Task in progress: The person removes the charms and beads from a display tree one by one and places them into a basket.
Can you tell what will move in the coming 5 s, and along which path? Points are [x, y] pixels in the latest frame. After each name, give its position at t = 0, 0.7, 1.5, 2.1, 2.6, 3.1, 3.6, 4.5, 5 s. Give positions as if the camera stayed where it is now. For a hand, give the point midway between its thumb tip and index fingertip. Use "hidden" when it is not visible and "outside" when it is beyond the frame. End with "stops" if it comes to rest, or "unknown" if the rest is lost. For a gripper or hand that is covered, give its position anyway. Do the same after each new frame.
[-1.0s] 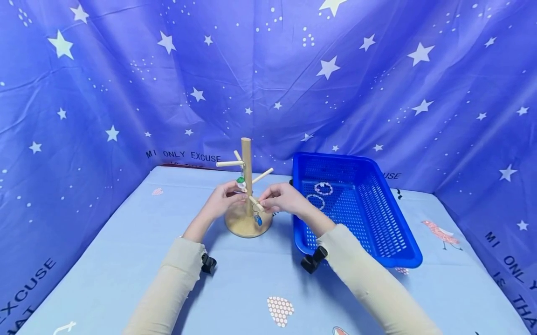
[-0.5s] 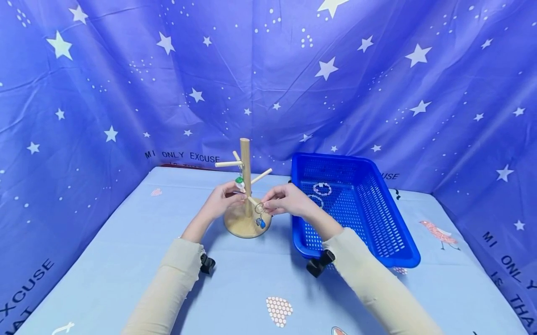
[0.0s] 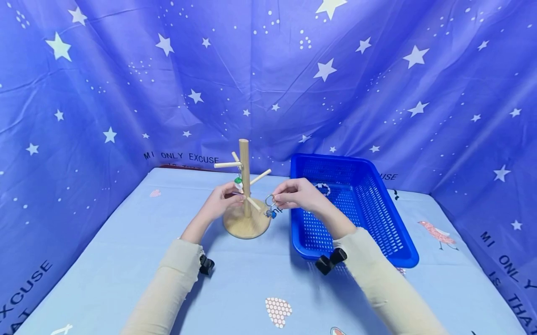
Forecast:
blue charm keychain: [272, 209] [292, 194] [317, 190] [325, 198] [330, 201] [332, 205] [327, 208] stops
right hand: [278, 197] [305, 181] [328, 180] [333, 187] [340, 192] [346, 191] [345, 189] [338, 183] [325, 183]

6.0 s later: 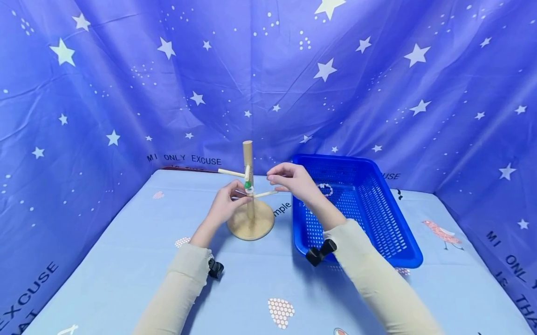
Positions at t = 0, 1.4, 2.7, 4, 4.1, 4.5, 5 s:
green and white charm keychain: [248, 185] [248, 186] [255, 197] [289, 192] [291, 192] [302, 192] [322, 186]
right hand: [271, 176] [255, 173] [262, 184] [296, 180] [300, 179] [313, 178] [330, 177]

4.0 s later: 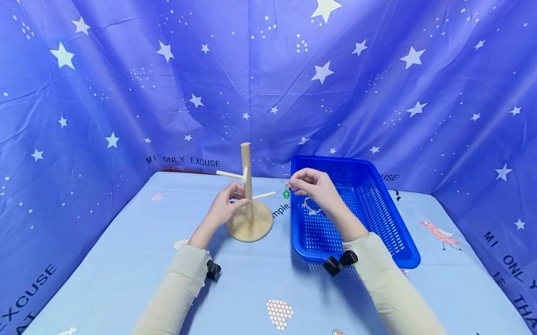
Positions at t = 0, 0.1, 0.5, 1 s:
green and white charm keychain: [286, 193] [289, 193] [300, 193] [320, 187]
right hand: [294, 181] [297, 180] [311, 179] [328, 178]

